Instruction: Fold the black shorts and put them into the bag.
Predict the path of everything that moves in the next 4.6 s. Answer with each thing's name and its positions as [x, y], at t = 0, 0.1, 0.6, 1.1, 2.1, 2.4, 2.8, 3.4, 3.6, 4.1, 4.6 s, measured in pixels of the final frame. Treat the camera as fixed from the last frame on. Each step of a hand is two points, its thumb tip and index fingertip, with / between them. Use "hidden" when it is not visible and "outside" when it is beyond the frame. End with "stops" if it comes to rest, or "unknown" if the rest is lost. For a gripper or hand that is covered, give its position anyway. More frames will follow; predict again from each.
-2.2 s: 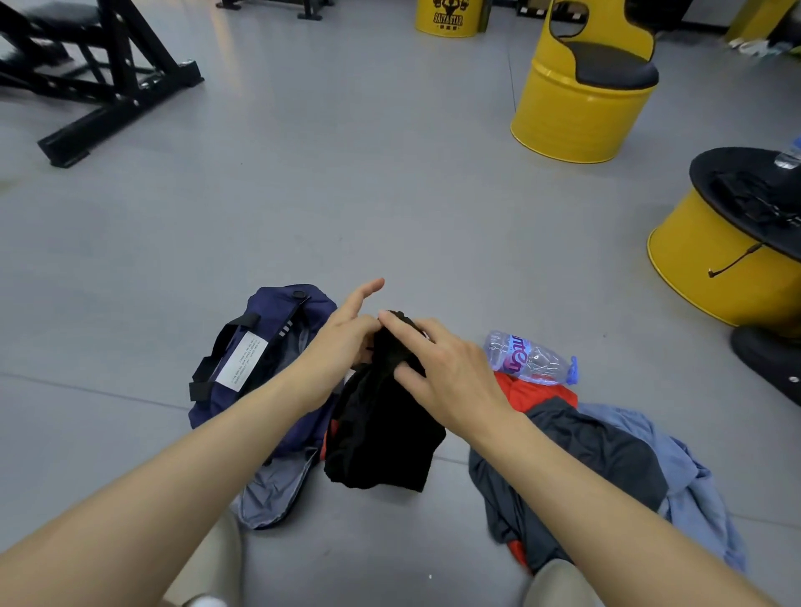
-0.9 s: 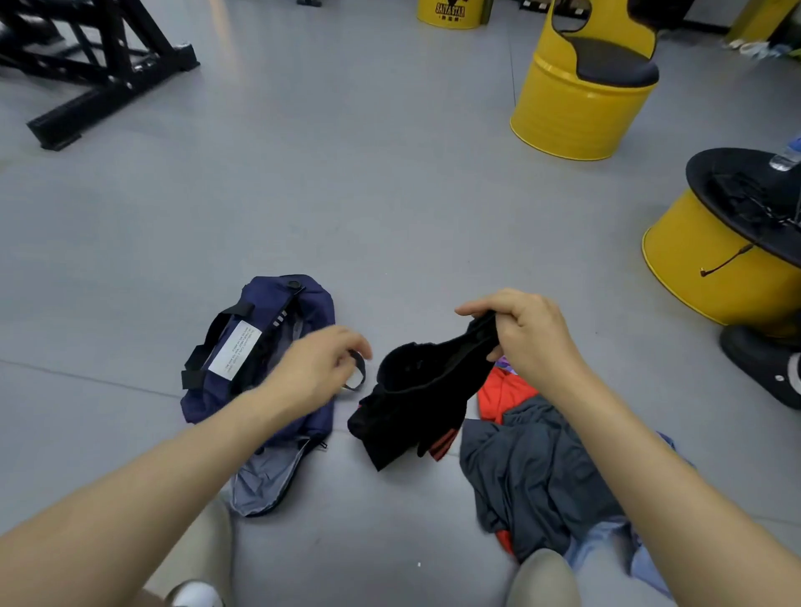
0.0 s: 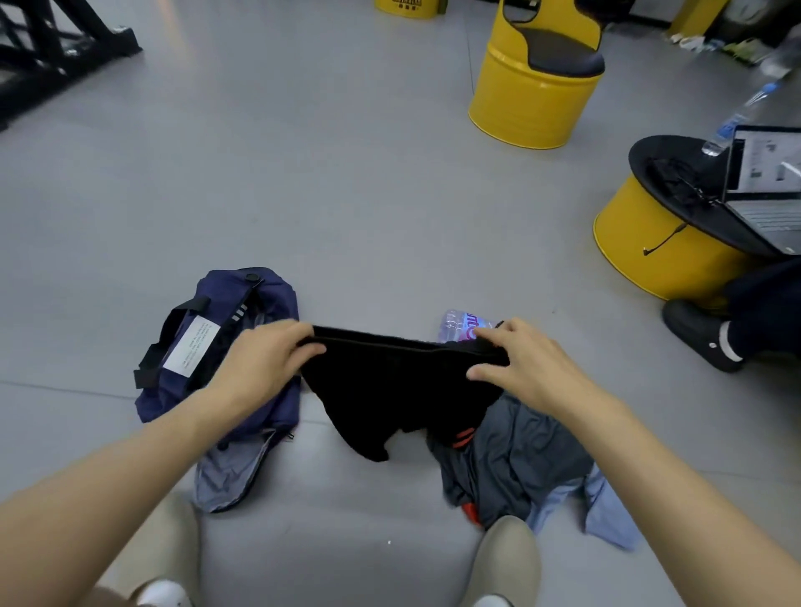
black shorts with red stripes: [400, 386] [396, 373] [361, 373] [363, 363] [364, 369] [362, 372] [362, 369] [359, 372] [361, 363] [328, 357] [331, 364]
left hand: [325, 344]/[307, 350] [315, 322]/[305, 326] [276, 300]/[287, 292] [278, 287]/[289, 286] [281, 440]/[292, 432] [306, 436]/[300, 430] [426, 405]/[438, 377] [402, 456]/[401, 449] [402, 426]/[395, 424] [304, 425]/[317, 394] [313, 450]/[325, 424]
right hand: [468, 369]/[475, 338] [475, 341]/[478, 333] [445, 346]/[464, 350] [440, 309]/[441, 301] [398, 473]/[398, 457] [398, 423]/[401, 423] [432, 311]/[434, 314] [429, 325]/[429, 323] [420, 310]/[423, 297] [322, 288]/[323, 282] [353, 453]/[348, 429]

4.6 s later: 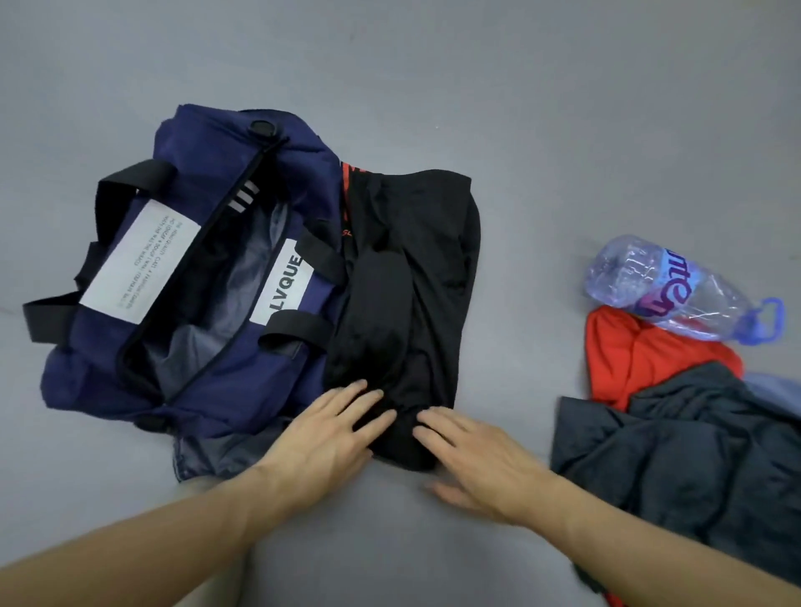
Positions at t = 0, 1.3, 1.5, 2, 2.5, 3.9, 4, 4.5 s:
black shorts with red stripes: [403, 313] [482, 334] [486, 339] [467, 356] [463, 353] [455, 360] [456, 360] [463, 378]
left hand: [363, 461]/[385, 417] [410, 501]/[433, 436] [419, 480]/[434, 445] [435, 424]/[410, 404] [407, 482]/[445, 419] [407, 462]/[439, 398] [410, 458]/[438, 397] [430, 430]/[434, 401]
right hand: [433, 487]/[425, 438] [498, 473]/[489, 453] [498, 478]/[492, 463] [496, 447]/[505, 409] [493, 484]/[483, 420] [489, 460]/[481, 397] [490, 458]/[480, 397] [490, 455]/[488, 401]

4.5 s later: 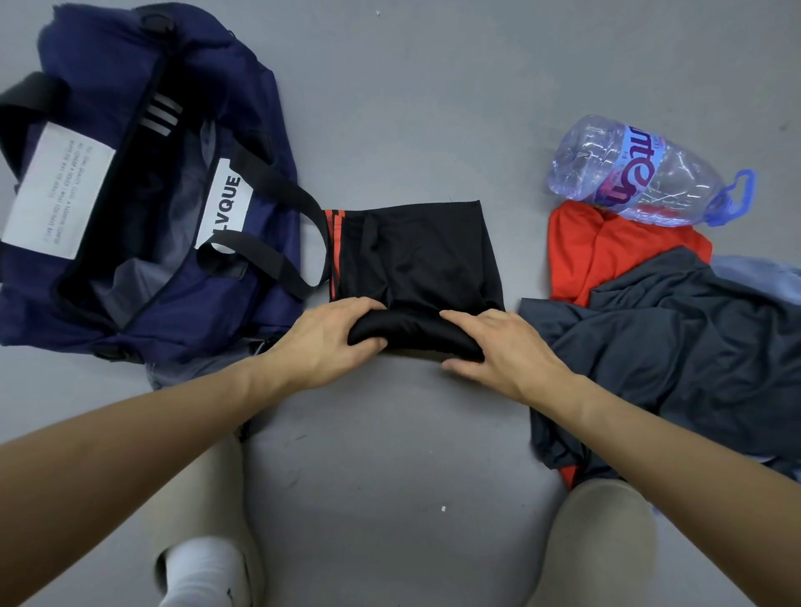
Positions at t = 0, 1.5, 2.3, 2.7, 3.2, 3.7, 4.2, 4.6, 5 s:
black shorts with red stripes: [413, 285] [412, 311] [400, 333] [386, 353] [221, 288] outside outside outside outside
navy duffel bag: [150, 196] [150, 196] [150, 196] [150, 196] [150, 196] [150, 196] [147, 210] [167, 216] [165, 214]
left hand: [382, 337]/[387, 310] [377, 336]/[382, 304] [350, 312]/[358, 280] [365, 321]/[374, 272] [336, 261]/[317, 185] [95, 192]/[86, 139] outside outside outside
right hand: [444, 356]/[443, 306] [450, 332]/[445, 308] [433, 365]/[401, 318] [407, 342]/[393, 287] [351, 282]/[333, 201] [156, 210]/[122, 150] [151, 191]/[127, 135] [49, 198]/[70, 132] [49, 230]/[62, 156]

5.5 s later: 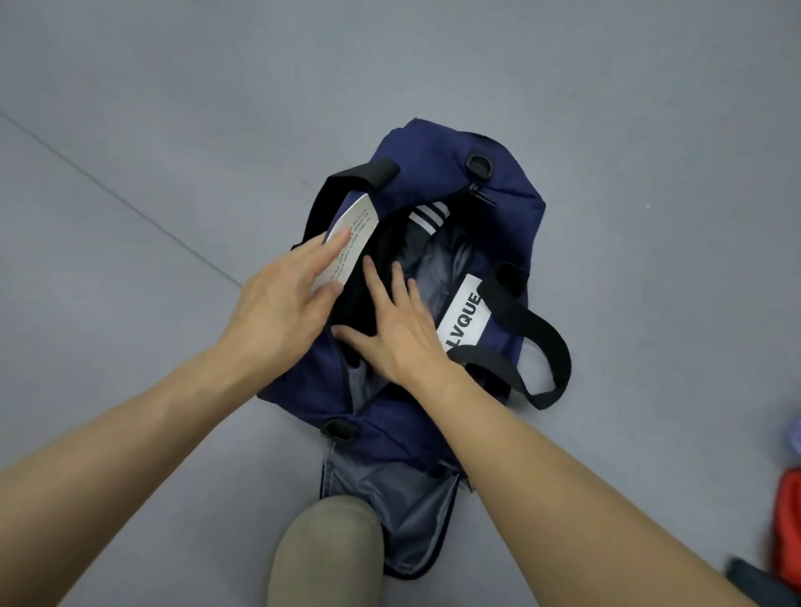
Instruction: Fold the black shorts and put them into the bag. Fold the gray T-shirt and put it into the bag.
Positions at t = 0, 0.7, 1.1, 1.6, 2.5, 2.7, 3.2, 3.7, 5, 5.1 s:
black shorts with red stripes: [365, 290] hidden hidden [680, 494] hidden hidden hidden hidden hidden hidden
gray T-shirt with white stripes: [761, 586] [761, 586] [761, 586] outside outside [779, 555] [749, 522] [781, 475] outside outside
navy duffel bag: [407, 294] [395, 274] stops
left hand: [333, 277]/[347, 221] outside/[722, 549] outside/[739, 595] outside unknown
right hand: [334, 325]/[370, 256] outside outside outside unknown

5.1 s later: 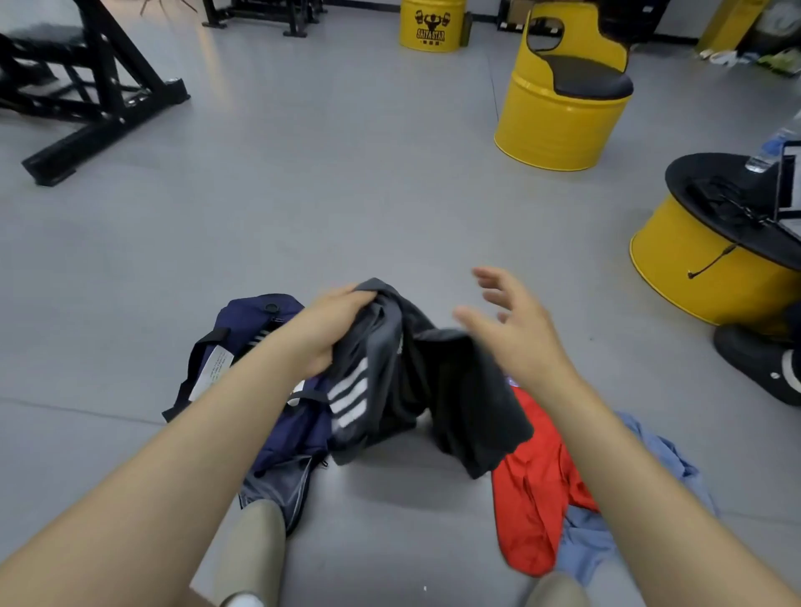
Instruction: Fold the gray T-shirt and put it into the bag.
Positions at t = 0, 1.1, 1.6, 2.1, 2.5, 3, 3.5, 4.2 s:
gray T-shirt with white stripes: [419, 375] [408, 388] [431, 376] [409, 391] [405, 412] [424, 381] [419, 357] [402, 302]
left hand: [373, 295]/[390, 298] [423, 329]/[425, 307] [402, 323]/[414, 314] [398, 331]/[390, 335] [405, 323]/[409, 319] [370, 358]/[385, 351] [346, 248]/[345, 270] outside/[281, 42]
right hand: [455, 310]/[468, 272] [447, 288]/[441, 280] [519, 281]/[514, 259] [460, 306]/[438, 289] [405, 347]/[403, 297] [473, 279]/[463, 274] [587, 267]/[582, 267] [637, 114]/[655, 104]

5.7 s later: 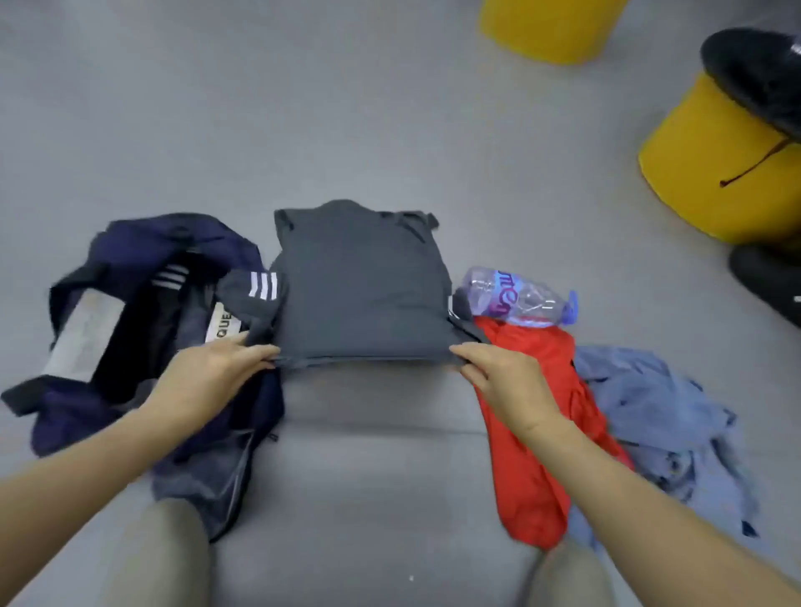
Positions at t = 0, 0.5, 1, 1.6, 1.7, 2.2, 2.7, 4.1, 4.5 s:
gray T-shirt with white stripes: [360, 288] [362, 339] [362, 350] [362, 350] [362, 350] [364, 347] [365, 346] [393, 372] [395, 372]
left hand: [267, 362]/[272, 353] [288, 474]/[288, 459] [271, 511]/[261, 470] [425, 373]/[430, 330] [444, 360]/[451, 321] [452, 343]/[447, 343] [387, 363]/[387, 369] [312, 395]/[330, 351] [287, 361]/[297, 338]
right hand: [460, 367]/[452, 352] [426, 483]/[434, 456] [442, 504]/[424, 474] [461, 360]/[453, 329] [472, 360]/[465, 331] [489, 360]/[478, 344] [435, 332]/[432, 330] [416, 450]/[409, 408] [337, 364]/[330, 331]

